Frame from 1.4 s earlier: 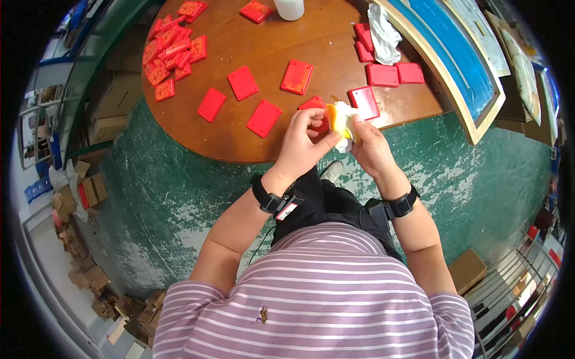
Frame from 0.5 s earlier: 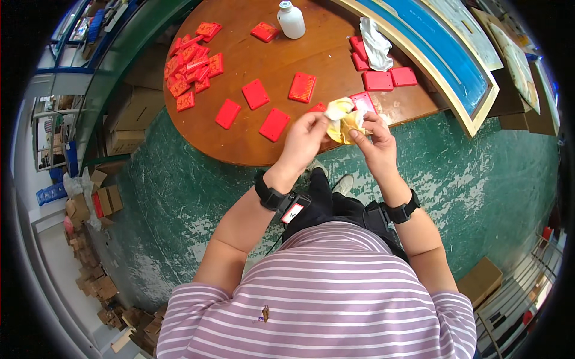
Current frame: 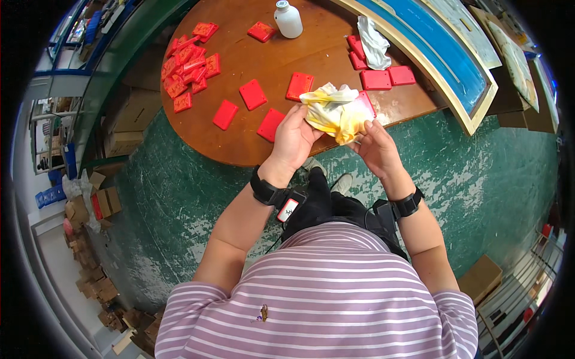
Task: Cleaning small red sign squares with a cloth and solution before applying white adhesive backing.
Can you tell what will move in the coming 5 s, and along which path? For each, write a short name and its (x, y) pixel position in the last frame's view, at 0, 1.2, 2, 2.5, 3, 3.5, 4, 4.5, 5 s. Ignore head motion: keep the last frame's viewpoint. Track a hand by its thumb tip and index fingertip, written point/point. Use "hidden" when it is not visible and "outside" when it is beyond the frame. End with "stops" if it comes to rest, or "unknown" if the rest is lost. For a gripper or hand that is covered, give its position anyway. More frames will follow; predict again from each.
yellow-stained white cloth: (337, 113) (349, 118) (325, 127) (319, 113) (323, 130) (326, 134) (324, 137) (341, 128) (323, 134)
red sign square: (314, 110) (314, 110) (317, 116) (319, 128) (316, 121) stops
left hand: (301, 103)/(317, 94) (338, 124)/(341, 117) (325, 138)/(307, 108) (324, 138)/(311, 109) stops
right hand: (364, 125)/(355, 114) (357, 121)/(362, 108) (335, 130)/(332, 120) (328, 119)/(320, 109) (338, 131)/(328, 122) (339, 136)/(330, 128) (335, 139)/(327, 133) (353, 131)/(345, 123) (332, 140)/(324, 132)

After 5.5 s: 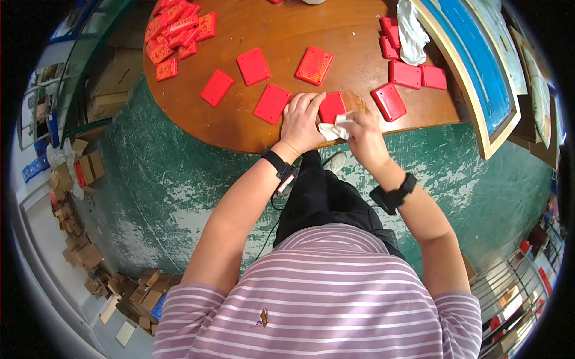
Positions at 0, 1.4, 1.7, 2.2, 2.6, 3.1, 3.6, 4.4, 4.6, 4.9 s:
yellow-stained white cloth: (336, 128) (327, 104) (366, 87) (393, 119) (334, 126) (330, 132) (328, 126) (329, 128) (323, 104) (322, 116)
red sign square: (332, 108) hidden (338, 108) (361, 93) stops
red sign square: (314, 66) (314, 66) (314, 66) (319, 69) (325, 110) (321, 115) (323, 111) (322, 114) (322, 123) (321, 112)
left hand: (335, 129)/(324, 95) (335, 128)/(318, 83) (338, 128)/(322, 86) (315, 83)/(323, 48) (330, 135)/(318, 96) (327, 135)/(313, 96) stops
right hand: (350, 132)/(341, 125) (329, 110)/(323, 102) (373, 92)/(371, 80) (398, 120)/(399, 112) (342, 138)/(334, 127) (343, 137)/(333, 126) (338, 131)/(334, 118) (332, 137)/(325, 128) (329, 112)/(322, 103) (331, 121)/(323, 111)

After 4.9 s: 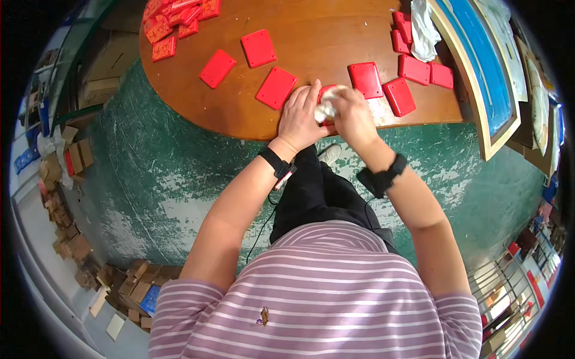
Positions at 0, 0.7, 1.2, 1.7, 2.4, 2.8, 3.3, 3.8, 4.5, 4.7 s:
yellow-stained white cloth: (327, 106) (388, 119) (373, 107) (339, 118) (333, 98) (334, 85) (362, 113) (326, 99) (334, 109) (333, 106)
red sign square: (327, 101) (332, 113) (326, 107) (326, 106) (327, 112) (330, 109) (325, 100) (321, 114) stops
left hand: (335, 125)/(318, 80) (315, 120)/(339, 93) (332, 124)/(308, 77) (329, 127)/(319, 90) (330, 127)/(319, 91) (330, 128)/(321, 88) (332, 116)/(305, 82) (322, 125)/(317, 93) stops
right hand: (336, 111)/(328, 101) (409, 112)/(394, 100) (377, 103)/(370, 99) (344, 130)/(337, 116) (341, 105)/(335, 95) (346, 89)/(340, 78) (371, 119)/(368, 108) (341, 105)/(333, 94) (346, 116)/(339, 105) (342, 116)/(339, 103)

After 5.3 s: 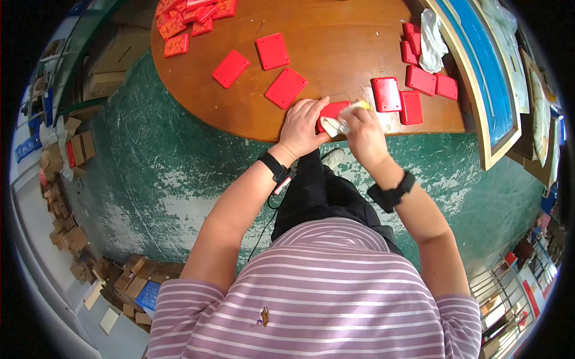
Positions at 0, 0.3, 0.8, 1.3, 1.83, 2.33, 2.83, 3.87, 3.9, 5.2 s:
yellow-stained white cloth: (342, 120) (342, 124) (337, 104) (369, 84) (230, 68) (257, 5) (372, 53) (284, 64) (285, 65) (278, 69)
red sign square: (332, 115) (331, 114) (331, 116) (330, 107) (336, 93) (341, 81) (345, 70) (347, 88) stops
left hand: (328, 130)/(326, 98) (327, 131)/(324, 99) (331, 129)/(325, 94) (332, 128)/(314, 81) (193, 30)/(260, 22) outside (324, 38)/(351, 50) (276, 76)/(269, 39) (276, 76)/(270, 39) (273, 71)/(270, 40)
right hand: (349, 127)/(342, 116) (346, 135)/(340, 122) (349, 109)/(346, 100) (370, 97)/(370, 80) (237, 105)/(205, 80) (252, 35)/(235, 9) (378, 69)/(382, 55) (294, 70)/(298, 59) (295, 71)/(297, 61) (290, 79)/(286, 73)

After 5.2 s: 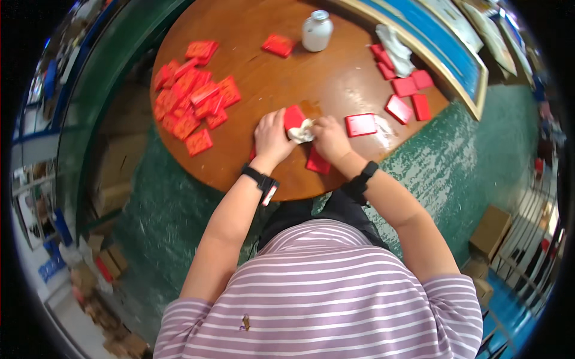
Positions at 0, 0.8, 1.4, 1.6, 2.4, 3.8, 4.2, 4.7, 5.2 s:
yellow-stained white cloth: (302, 132) (380, 111) (442, 155) (438, 226) (417, 309) (461, 202) (430, 184) (396, 143) (349, 140)
red sign square: (318, 161) (318, 161) (318, 161) (318, 161) (318, 161) (417, 169) (398, 149) (322, 133) (333, 146)
left hand: (299, 135)/(284, 110) (293, 139)/(271, 109) (303, 169)/(284, 153) (355, 162)/(350, 146) (371, 154)/(370, 146) (443, 177)/(444, 172) (410, 185)/(412, 171) (321, 142)/(322, 145) (328, 162)/(325, 129)
right hand: (315, 137)/(310, 133) (379, 118)/(378, 110) (443, 160)/(444, 158) (436, 228)/(436, 234) (420, 307)/(415, 309) (460, 204)/(459, 199) (425, 182)/(430, 172) (402, 151)/(401, 146) (354, 146)/(354, 136)

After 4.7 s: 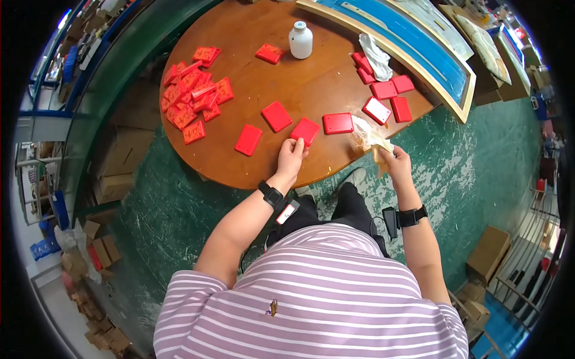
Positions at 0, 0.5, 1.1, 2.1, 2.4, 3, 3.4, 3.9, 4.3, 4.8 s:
yellow-stained white cloth: (373, 141) (323, 134) (310, 147) (304, 144) (300, 128) (368, 118) stops
clean white cloth: (376, 57) (376, 57) (376, 57) (376, 57) (376, 57) (376, 57) (379, 54) (339, 78) (242, 78) (238, 78)
red sign square: (305, 133) (313, 144) (311, 142) (309, 141) (308, 146) stops
left hand: (302, 139)/(303, 142) (308, 158)/(305, 126) (309, 162)/(305, 130) (309, 161)/(301, 127) (311, 158)/(298, 119) (303, 164)/(293, 127) (250, 142)/(230, 130) (250, 126)/(248, 118) (217, 85)/(254, 65) (219, 85)/(254, 64)
right hand: (380, 150)/(381, 146) (331, 141)/(331, 133) (325, 158)/(316, 146) (316, 153)/(307, 145) (310, 130)/(304, 123) (368, 105)/(372, 94) (384, 62)/(387, 61) (339, 72)/(336, 67) (246, 108)/(244, 75) (247, 103)/(245, 82)

